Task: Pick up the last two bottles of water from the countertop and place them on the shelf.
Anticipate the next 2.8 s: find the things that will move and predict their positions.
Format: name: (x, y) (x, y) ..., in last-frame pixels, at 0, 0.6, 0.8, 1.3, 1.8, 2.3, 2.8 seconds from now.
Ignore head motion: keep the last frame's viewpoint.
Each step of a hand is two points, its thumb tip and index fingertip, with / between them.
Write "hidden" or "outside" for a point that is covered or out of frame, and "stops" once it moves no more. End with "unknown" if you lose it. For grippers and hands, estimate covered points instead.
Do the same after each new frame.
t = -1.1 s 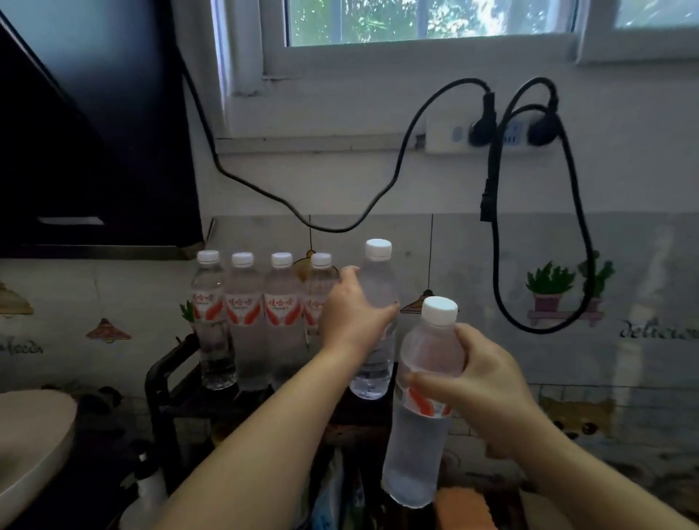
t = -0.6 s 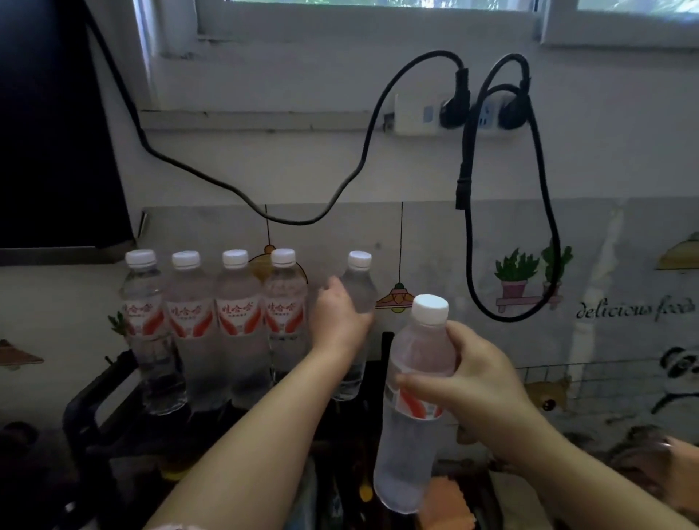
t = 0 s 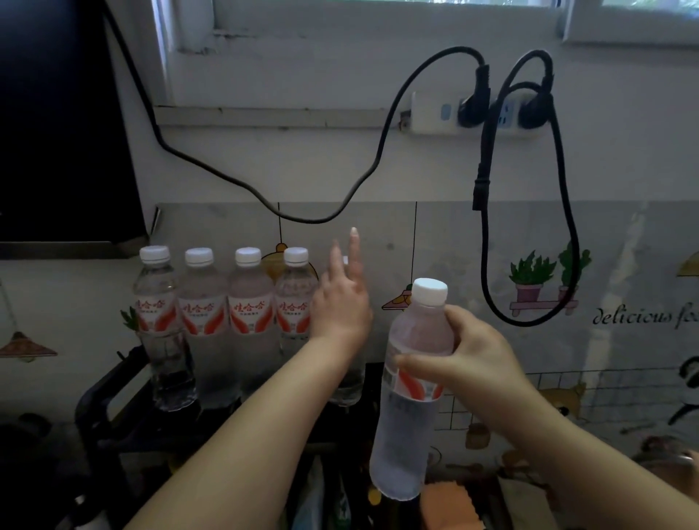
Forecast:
frosty water bottle with white cap and red label: (413, 390) (397, 332) (390, 331) (382, 338) stops
left hand: (364, 294)/(351, 223) (371, 294)/(361, 238) (364, 291)/(364, 240) (356, 288)/(363, 241) stops
right hand: (396, 363)/(408, 312) (379, 305)/(397, 264) (374, 305)/(391, 267) (366, 314)/(383, 274) (361, 302)/(382, 272) (363, 338)/(384, 272) (363, 339)/(385, 285)

